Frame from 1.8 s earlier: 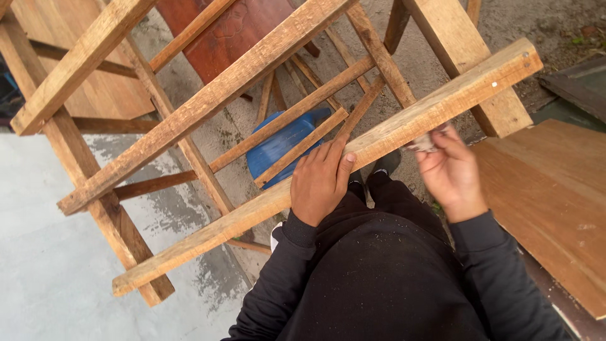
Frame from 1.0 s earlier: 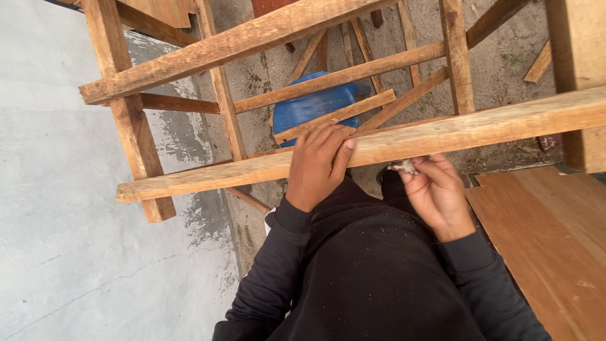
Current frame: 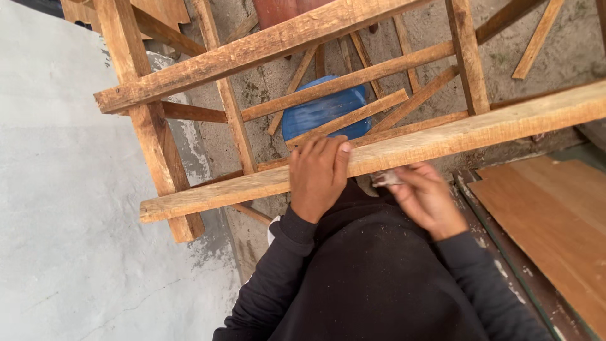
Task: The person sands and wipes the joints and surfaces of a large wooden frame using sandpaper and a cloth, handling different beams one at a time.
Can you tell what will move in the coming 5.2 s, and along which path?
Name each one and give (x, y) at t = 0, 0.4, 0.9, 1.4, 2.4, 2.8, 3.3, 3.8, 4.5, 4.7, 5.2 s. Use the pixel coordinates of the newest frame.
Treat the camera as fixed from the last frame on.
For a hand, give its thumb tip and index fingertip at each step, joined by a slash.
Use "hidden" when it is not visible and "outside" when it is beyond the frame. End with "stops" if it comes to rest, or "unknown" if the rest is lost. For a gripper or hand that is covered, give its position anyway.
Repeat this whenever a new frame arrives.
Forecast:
small worn piece of reddish-brown sandpaper: (386, 178) (407, 173) (405, 171) (364, 179) (363, 181) (350, 183) (345, 183) (307, 190) (308, 188) (351, 182) (304, 191)
left hand: (346, 144)/(343, 140) (301, 135)/(303, 138) (298, 135)/(300, 144) (244, 160)/(249, 159) (247, 162)/(254, 158) (250, 161)/(257, 159) (257, 160)/(260, 156) (258, 158)/(261, 154) (239, 162)/(245, 157) (222, 170)/(227, 165) (210, 171)/(215, 164)
right hand: (401, 169)/(398, 166) (417, 165)/(418, 164) (420, 167)/(411, 155) (366, 179)/(362, 179) (370, 181)/(366, 178) (354, 182)/(354, 180) (344, 184)/(339, 184) (313, 187)/(307, 195) (320, 183)/(311, 179) (355, 179)/(349, 178) (309, 185)/(298, 174)

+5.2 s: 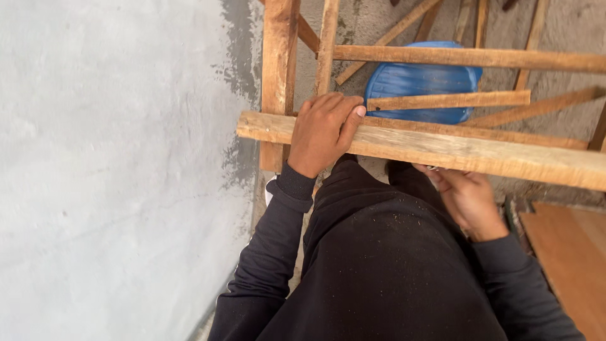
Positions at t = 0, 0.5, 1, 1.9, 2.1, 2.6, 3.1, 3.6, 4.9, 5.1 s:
small worn piece of reddish-brown sandpaper: (433, 169) (434, 170) (427, 170) (352, 154) (355, 155) (362, 157) (369, 158) (337, 155) (324, 155) (309, 150)
left hand: (363, 107)/(360, 101) (366, 110)/(364, 109) (350, 122)/(353, 114) (302, 109)/(307, 104) (301, 105)/(307, 100) (296, 101)/(303, 97) (315, 125)/(319, 114) (293, 118)/(297, 111) (287, 122)/(293, 109) (288, 122)/(294, 107)
right hand: (441, 164)/(436, 147) (417, 166)/(424, 185) (407, 161)/(410, 180) (347, 149)/(342, 134) (364, 155)/(359, 149) (353, 159)/(355, 159) (380, 161)/(382, 160) (346, 158)/(343, 154) (333, 156)/(326, 148) (315, 150)/(308, 141)

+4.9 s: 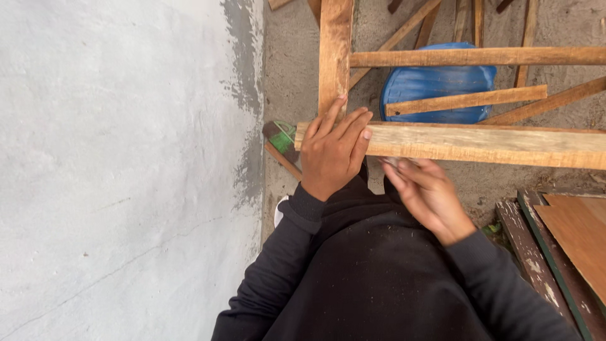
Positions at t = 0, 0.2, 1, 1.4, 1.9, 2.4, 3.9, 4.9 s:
small worn piece of reddish-brown sandpaper: (393, 162) (376, 158) (436, 162) hidden hidden hidden outside outside
left hand: (369, 129)/(369, 114) (369, 128)/(369, 112) (372, 129)/(373, 113) (416, 147)/(420, 120) (462, 153)/(463, 119) (523, 161)/(523, 123) outside outside
right hand: (404, 162)/(395, 154) (383, 158)/(374, 149) (438, 163)/(442, 160) (494, 163)/(500, 155) (512, 166)/(521, 162) (545, 170)/(558, 172) outside outside

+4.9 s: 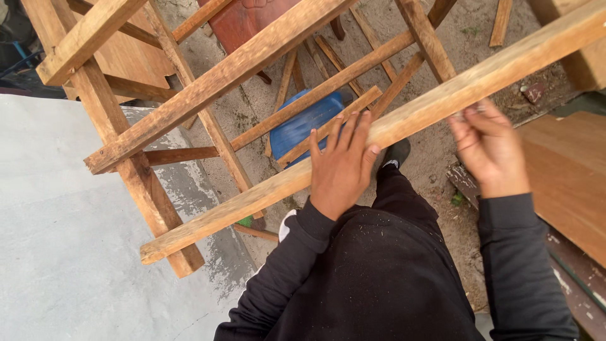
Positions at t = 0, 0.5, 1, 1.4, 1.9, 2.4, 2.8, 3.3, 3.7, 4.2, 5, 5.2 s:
small worn piece of reddish-brown sandpaper: (464, 114) (523, 85) (542, 72) (461, 129) (386, 180) (279, 184) (283, 182) (256, 188) (218, 179) (155, 244) (148, 253) (160, 246)
left hand: (376, 145)/(365, 112) (452, 97)/(440, 65) (428, 105)/(412, 81) (361, 137)/(342, 117) (280, 182)/(271, 167) (224, 194)/(231, 186) (233, 199)/(238, 189) (194, 206)/(199, 202) (176, 221)/(181, 213) (142, 245)/(138, 228) (139, 274)/(130, 253) (133, 272)/(129, 252)
right hand: (468, 111)/(464, 91) (518, 84)/(530, 74) (535, 73)/(535, 55) (475, 100)/(475, 80) (401, 185)/(391, 184) (278, 206)/(272, 188) (281, 194)/(272, 178) (257, 198)/(255, 194) (225, 186)/(221, 186) (164, 256)/(149, 244) (152, 268)/(145, 252) (161, 258)/(155, 241)

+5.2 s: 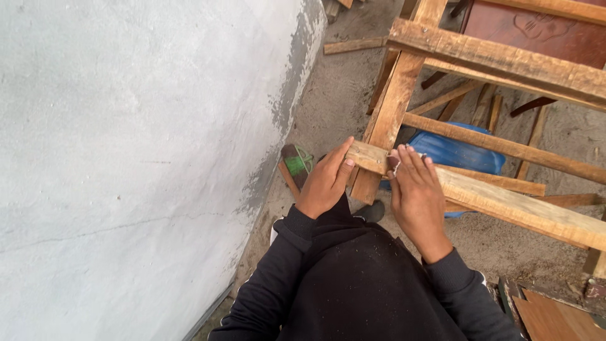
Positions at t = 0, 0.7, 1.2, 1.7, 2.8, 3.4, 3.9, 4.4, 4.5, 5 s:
small worn piece of reddish-brown sandpaper: (399, 163) (398, 30) (437, 28) (492, 45) (453, 36) (448, 39) (430, 35) (468, 38) (472, 39) (579, 67)
left hand: (351, 160)/(350, 136) (383, 47)/(383, 20) (399, 65)/(414, 22) (414, 53)/(412, 18) (417, 36)/(411, 15) (427, 36)/(429, 17) (422, 27)/(427, 9) (432, 33)/(430, 13) (439, 33)/(436, 10) (555, 67)/(553, 35)
right hand: (389, 173)/(393, 153) (406, 49)/(401, 23) (433, 43)/(440, 16) (483, 60)/(496, 31) (454, 54)/(461, 45) (457, 42)/(457, 28) (427, 45)/(438, 14) (474, 35)/(478, 26) (481, 38)/(483, 27) (587, 72)/(585, 57)

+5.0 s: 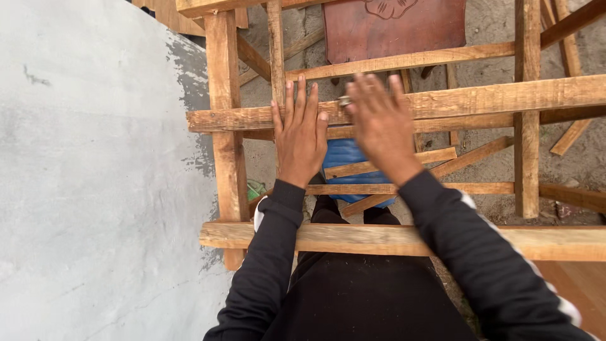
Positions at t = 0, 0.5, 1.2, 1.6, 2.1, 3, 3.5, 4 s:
small worn piece of reddish-brown sandpaper: (348, 101) (451, 95) (510, 89) (436, 100) (451, 95) outside (500, 90) (420, 106)
left hand: (323, 112)/(314, 82) (373, 105)/(367, 81) (372, 103)/(370, 80) (370, 102)/(368, 81) (377, 102)/(371, 90) (496, 100)/(479, 69) (423, 88)/(412, 73) (392, 75)/(391, 68)
right hand: (351, 107)/(353, 88) (455, 102)/(458, 72) (506, 93)/(508, 66) (442, 101)/(441, 81) (456, 103)/(457, 79) outside (482, 111)/(504, 57) (412, 131)/(418, 78)

